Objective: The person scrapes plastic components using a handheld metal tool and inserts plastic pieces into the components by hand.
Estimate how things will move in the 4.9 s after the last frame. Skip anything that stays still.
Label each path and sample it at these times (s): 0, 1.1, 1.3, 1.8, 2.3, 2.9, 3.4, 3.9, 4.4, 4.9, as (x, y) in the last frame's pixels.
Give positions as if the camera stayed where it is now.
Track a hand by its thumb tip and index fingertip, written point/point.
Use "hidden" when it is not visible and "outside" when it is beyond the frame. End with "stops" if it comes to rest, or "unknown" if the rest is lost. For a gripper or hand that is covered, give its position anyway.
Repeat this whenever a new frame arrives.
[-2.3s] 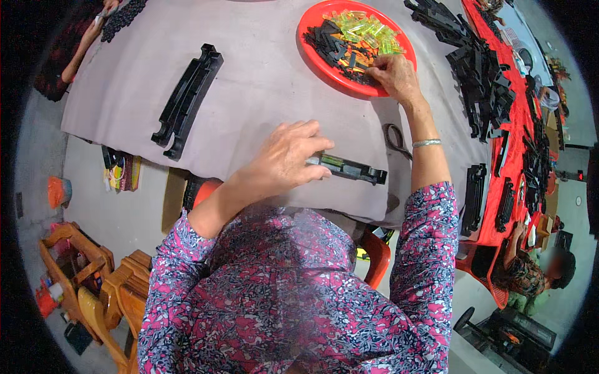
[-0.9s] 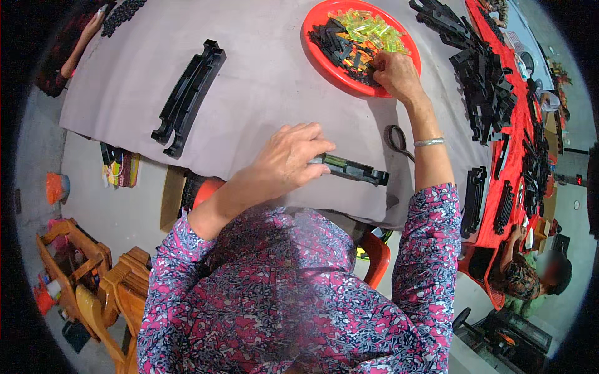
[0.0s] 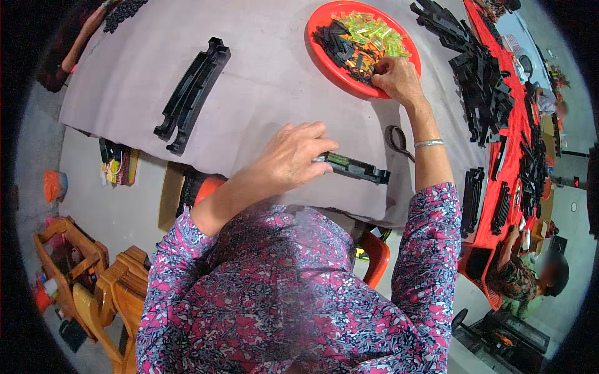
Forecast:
small black plastic insert: hidden hidden hidden (378, 63) (361, 108) (360, 157) (341, 161) stops
left hand: (325, 168)/(331, 149) (325, 170)/(330, 151) (326, 170)/(331, 151) (336, 118)/(335, 89) (351, 112)/(354, 102) (321, 164)/(332, 141) (326, 175)/(328, 155) (324, 178)/(329, 152) (323, 175)/(334, 149) (320, 175)/(333, 151)
right hand: (377, 77)/(379, 70) (385, 80)/(382, 71) (383, 77)/(382, 71) (386, 77)/(389, 73) (371, 120)/(374, 106) (368, 158)/(370, 156) (353, 162)/(355, 160) (355, 159)/(365, 152) (357, 158)/(365, 156) (360, 158)/(367, 155)

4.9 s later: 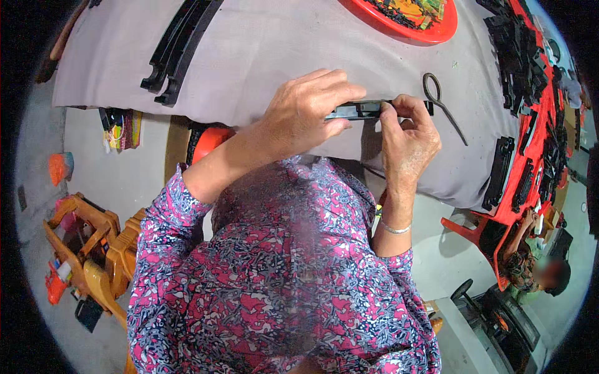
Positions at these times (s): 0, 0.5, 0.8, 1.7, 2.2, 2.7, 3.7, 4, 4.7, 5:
metal tool with loop handle: (444, 107) (444, 107) (444, 107) (444, 107) (444, 107) (444, 107) (444, 107) (445, 106) (493, 131) (457, 111)
left hand: (341, 122)/(359, 95) (346, 123)/(358, 93) (347, 123)/(358, 93) (348, 123)/(364, 97) (346, 129)/(372, 116) (344, 129)/(372, 116) (350, 126)/(382, 115) (352, 129)/(382, 116) (352, 132)/(381, 117) (354, 135)/(379, 117)
right hand: (389, 106)/(396, 104) (392, 107)/(396, 109) (390, 103)/(395, 107) (391, 106)/(395, 108) (392, 107)/(396, 105) (400, 107)/(404, 100) (448, 107)/(453, 101) (441, 112)/(446, 106) (533, 127)/(494, 127) (499, 98)/(458, 112)

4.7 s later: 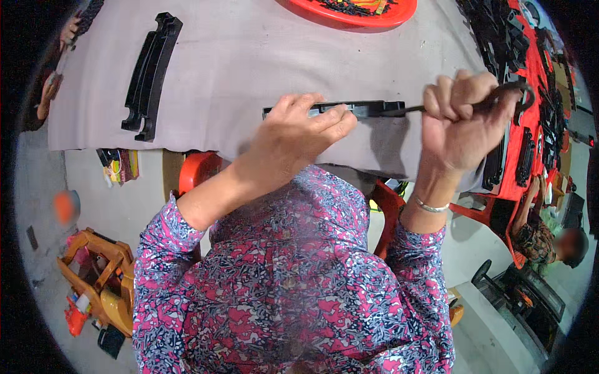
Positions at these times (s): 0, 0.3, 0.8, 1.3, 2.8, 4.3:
metal tool with loop handle: (463, 105) (418, 92) (412, 102) (402, 106) (408, 100) (421, 101)
right hand: (514, 91)/(469, 100) (468, 66)/(425, 92) (441, 72)/(412, 104) (414, 77)/(405, 112) (426, 75)/(406, 102) (453, 82)/(426, 104)

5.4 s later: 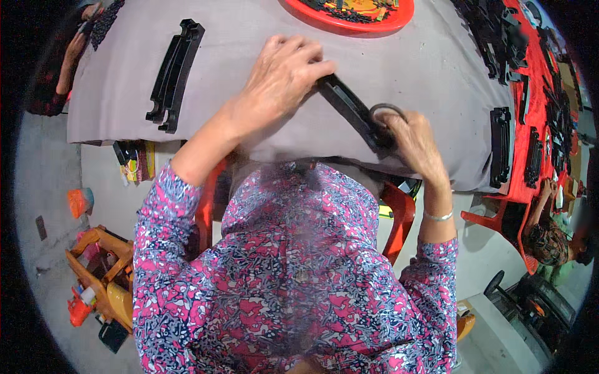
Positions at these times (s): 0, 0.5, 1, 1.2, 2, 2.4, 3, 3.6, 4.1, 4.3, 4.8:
long black plastic housing: (343, 99) (331, 100) (332, 97) (332, 99) (330, 101) (332, 102) (331, 102) (335, 96) (280, 95) (218, 77) (189, 67)
metal tool with loop handle: (404, 129) (422, 116) (390, 42) (382, 39) (377, 37) (380, 35) (374, 36) (432, 55) (413, 65) (411, 61) (413, 68)
left hand: (309, 79)/(329, 67) (329, 98)/(333, 73) (333, 143)/(349, 107) (330, 141)/(351, 109) (326, 145)/(345, 118) (325, 147)/(345, 120) (323, 146)/(344, 120) (326, 142)/(345, 115) (271, 121)/(283, 80) (228, 110)/(225, 74) (187, 104)/(165, 73)
right hand: (386, 123)/(377, 120) (442, 88)/(425, 117) (423, 17)/(410, 46) (410, 15)/(403, 44) (405, 18)/(399, 46) (405, 13)/(401, 44) (393, 10)/(394, 39) (442, 30)/(437, 52) (397, 59)/(405, 67) (401, 57)/(409, 56) (411, 30)/(413, 27)

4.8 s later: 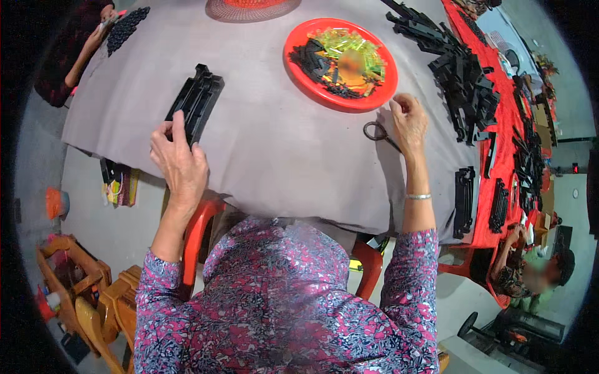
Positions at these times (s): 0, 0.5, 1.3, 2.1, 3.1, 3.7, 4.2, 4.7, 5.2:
long black plastic housing: (202, 112) (197, 125) stops
long black plastic housing: hidden hidden hidden (456, 71) (317, 163) (316, 171) (325, 183) stops
yellow-green level vial: hidden hidden hidden hidden hidden (358, 58) (337, 186) (330, 185) (324, 184)
left hand: (191, 146)/(178, 110) (211, 154)/(203, 117) (229, 161)/(231, 141) (232, 161)/(235, 143) (294, 168)/(299, 146) (297, 176)/(305, 156) (302, 190)/(310, 169) stops
right hand: (393, 103)/(396, 100) (356, 69)/(357, 66) (442, 73)/(455, 72) (466, 89)/(463, 93) (358, 64)/(361, 62) (356, 66)/(353, 64) (354, 193)/(347, 180) (346, 189)/(345, 181) (338, 190)/(335, 183)

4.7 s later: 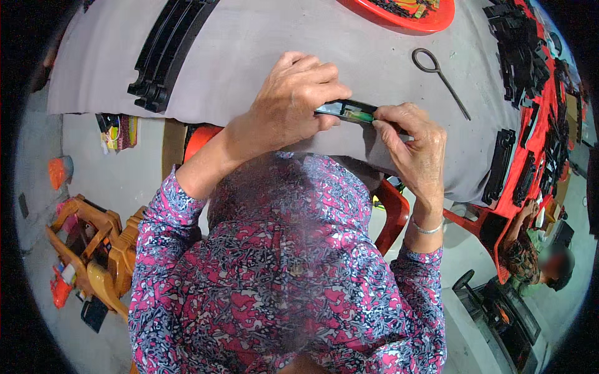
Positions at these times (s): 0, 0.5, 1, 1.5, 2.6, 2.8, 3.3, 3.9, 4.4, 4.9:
long black plastic housing: (357, 112) (354, 112) (353, 113) (354, 114) (355, 92) (355, 88) (358, 108) (360, 99) stops
yellow-green level vial: (362, 117) (355, 114) (352, 115) (351, 115) (358, 88) (357, 87) (359, 105) (361, 95) stops
left hand: (328, 119)/(344, 96) (328, 119)/(342, 97) (328, 119)/(344, 95) (328, 121)/(345, 96) (336, 138)/(340, 84) (360, 168)/(345, 85) (322, 115)/(343, 66) (327, 104)/(337, 80) (341, 105)/(350, 82) (341, 107)/(353, 84)
right hand: (382, 124)/(382, 114) (372, 124)/(370, 116) (363, 128)/(368, 114) (356, 132)/(359, 113) (348, 125)/(358, 99) (357, 122)/(365, 95) (392, 117)/(380, 102) (425, 92)/(424, 86) (428, 72)/(437, 59) (439, 79)/(436, 71)

